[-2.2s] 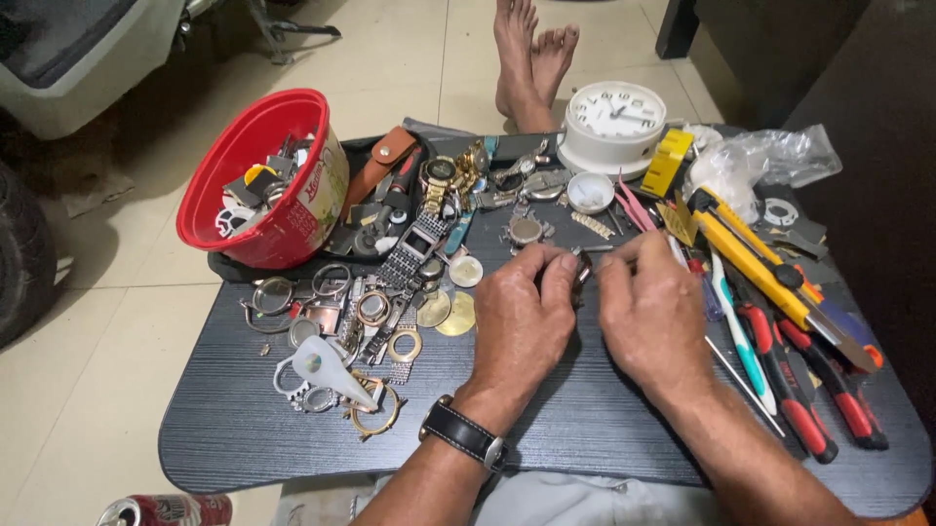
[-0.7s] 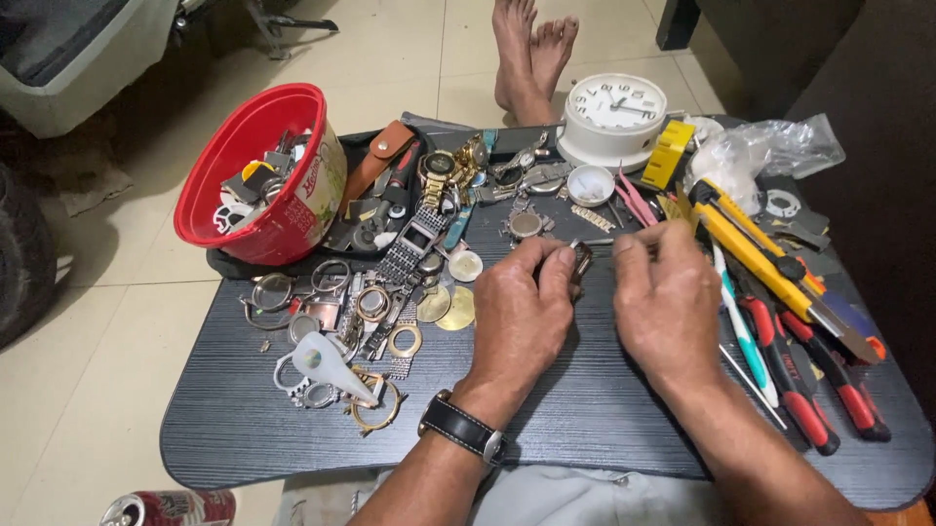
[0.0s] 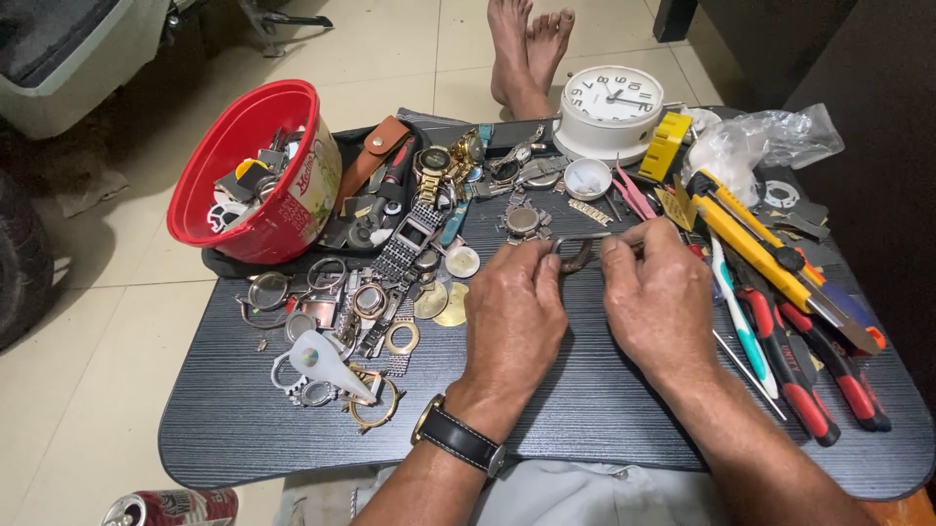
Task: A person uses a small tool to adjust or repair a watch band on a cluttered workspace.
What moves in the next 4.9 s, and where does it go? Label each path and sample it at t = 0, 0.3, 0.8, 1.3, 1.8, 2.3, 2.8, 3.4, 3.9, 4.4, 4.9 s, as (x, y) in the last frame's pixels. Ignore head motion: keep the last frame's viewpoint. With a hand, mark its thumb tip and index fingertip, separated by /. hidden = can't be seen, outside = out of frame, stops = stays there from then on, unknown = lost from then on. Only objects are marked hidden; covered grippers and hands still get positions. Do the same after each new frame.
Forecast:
small dark metal watch case: (575, 259) (574, 259) (572, 268) (570, 277) (562, 257) (563, 252) (565, 255) stops
small thin hand tool: (632, 245) (630, 247) (618, 251) (626, 250) (591, 250) (590, 257) (586, 262) (618, 250) stops
left hand: (547, 257)/(556, 248) (547, 255)/(554, 250) (568, 245)/(569, 256) (563, 243)/(570, 243) (543, 232)/(562, 253) (539, 233)/(552, 240) (548, 232)/(560, 240) (550, 236)/(563, 236) stops
right hand: (617, 244)/(618, 250) (614, 247)/(613, 253) (600, 253)/(600, 258) (605, 251)/(607, 256) (610, 238)/(612, 242) (614, 240)/(614, 244) (607, 247)/(606, 253) (599, 256)/(606, 254) (602, 252)/(607, 250) stops

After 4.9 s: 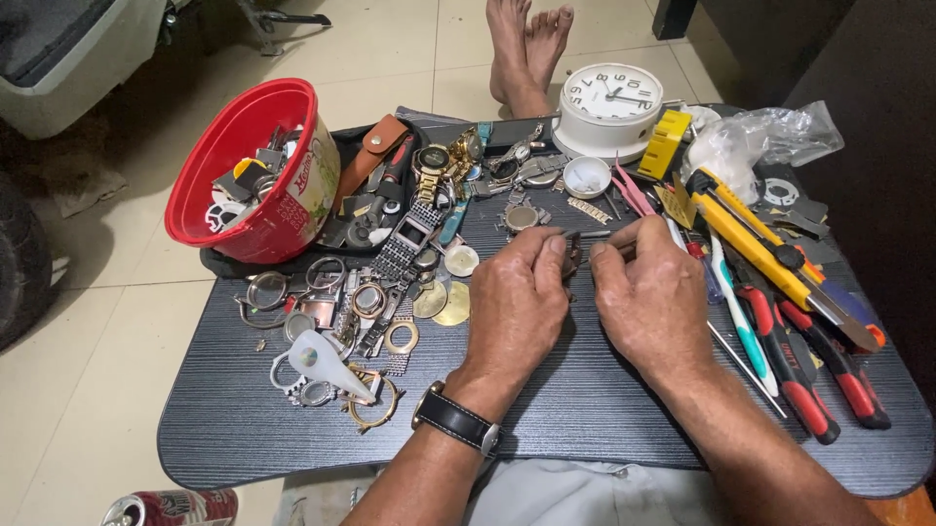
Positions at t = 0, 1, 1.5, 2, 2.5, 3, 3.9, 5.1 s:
right hand: (607, 253)/(612, 249) (600, 253)/(606, 250) (600, 258)/(604, 255) (599, 255)/(604, 256) (605, 257)/(611, 255) (603, 257)/(609, 255) (595, 259)/(604, 255) (594, 263)/(600, 264)

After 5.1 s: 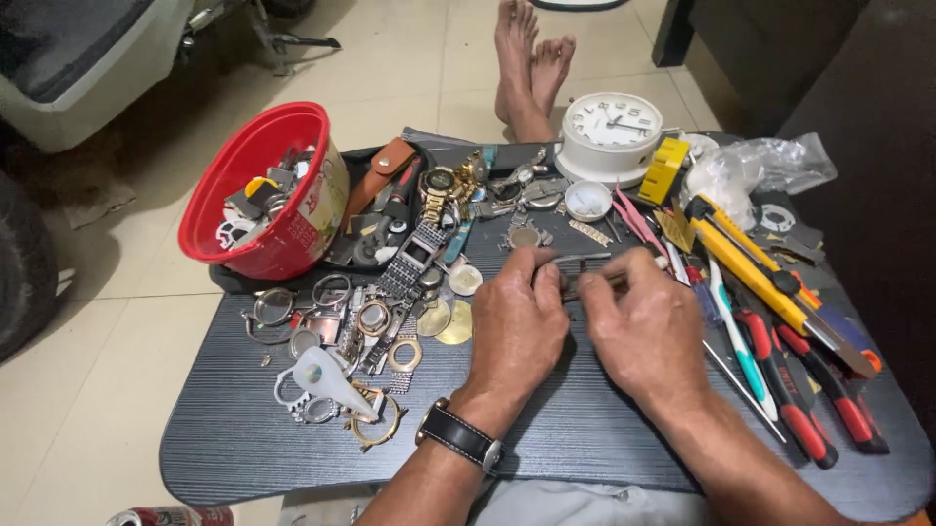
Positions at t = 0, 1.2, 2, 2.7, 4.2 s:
right hand: (595, 282)/(600, 283) (613, 269)/(618, 271) (596, 277)/(601, 279) stops

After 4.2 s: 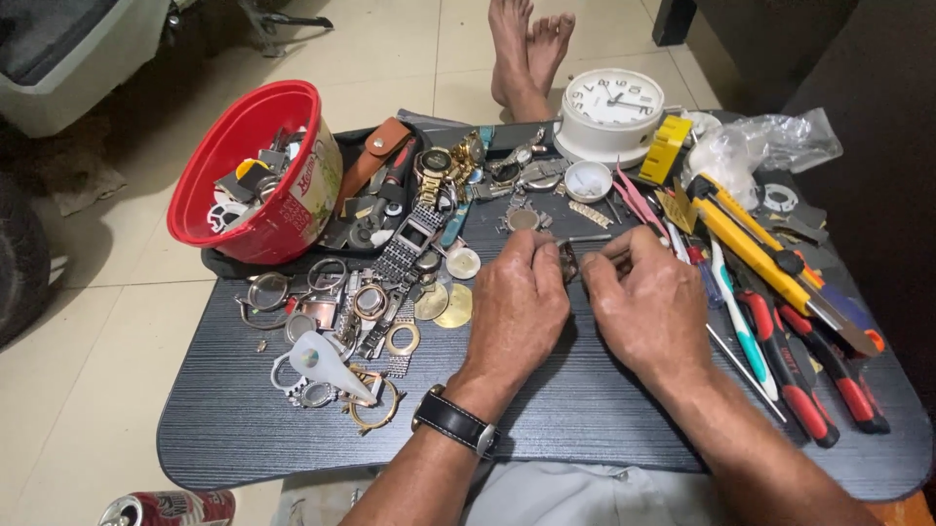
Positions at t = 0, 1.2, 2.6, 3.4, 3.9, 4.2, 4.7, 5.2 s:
small thin hand tool: (617, 262) (636, 245) (640, 252) (620, 257) (625, 252) (630, 249) (633, 251) (618, 253)
left hand: (542, 248)/(555, 247) (557, 255)/(564, 232) (545, 255)/(556, 241) (547, 252)/(547, 233) (583, 264)/(540, 218) (587, 284)/(566, 227) (539, 258)/(549, 228) (544, 263)/(560, 234)
right hand: (595, 263)/(603, 264) (609, 241)/(614, 242) (614, 250)/(621, 253) (589, 262)/(597, 260) (602, 253)/(610, 248) (609, 248)/(618, 247) (610, 247)/(613, 248) (600, 253)/(604, 251)

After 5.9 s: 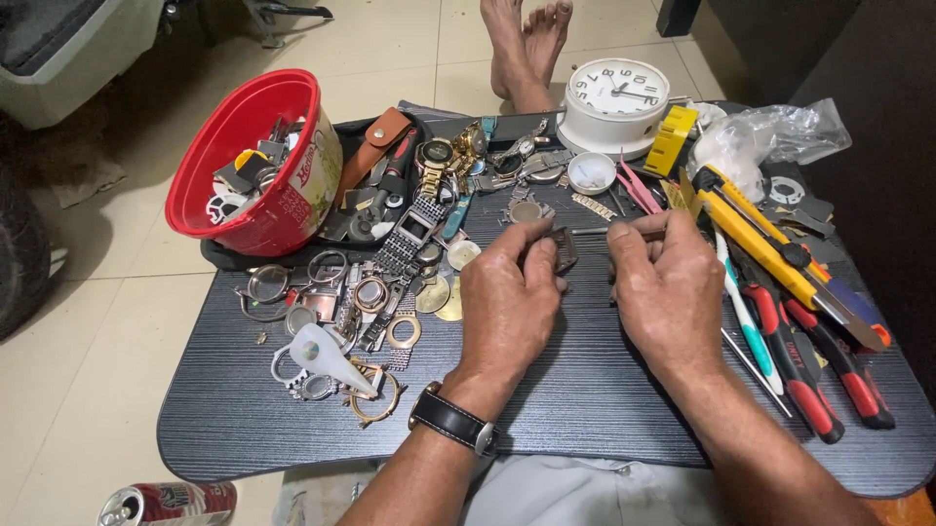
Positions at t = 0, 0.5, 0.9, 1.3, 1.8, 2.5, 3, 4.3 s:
small thin hand tool: (648, 237) (629, 240) (632, 239) (630, 240) (627, 239) (631, 243) (626, 243) (625, 261)
right hand: (624, 233)/(626, 235) (605, 233)/(608, 235) (608, 234)/(611, 237) (609, 238)/(611, 243) (607, 237)/(609, 241) (608, 241)/(608, 242) (609, 241)/(612, 242) (606, 259)/(608, 265)

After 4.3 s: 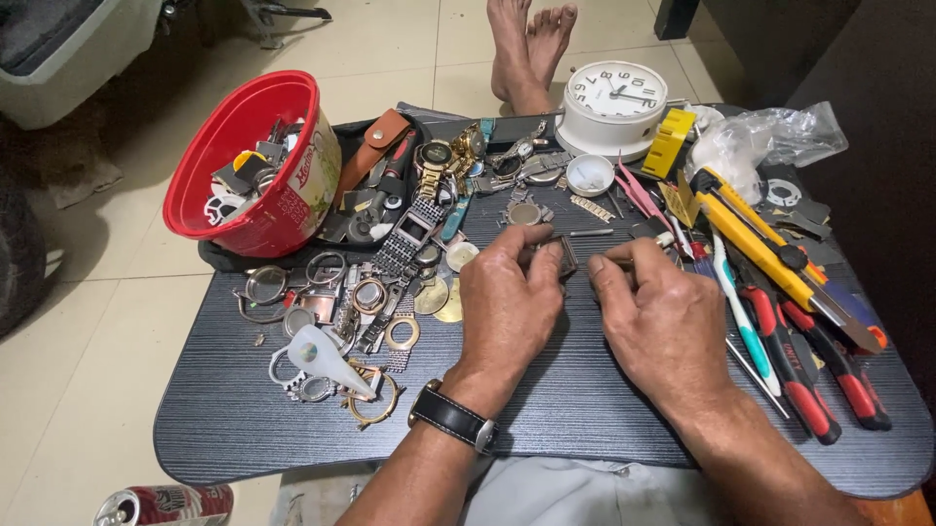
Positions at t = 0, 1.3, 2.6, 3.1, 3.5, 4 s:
right hand: (604, 261)/(606, 267) (598, 249)/(603, 256) (608, 245)/(609, 248) stops

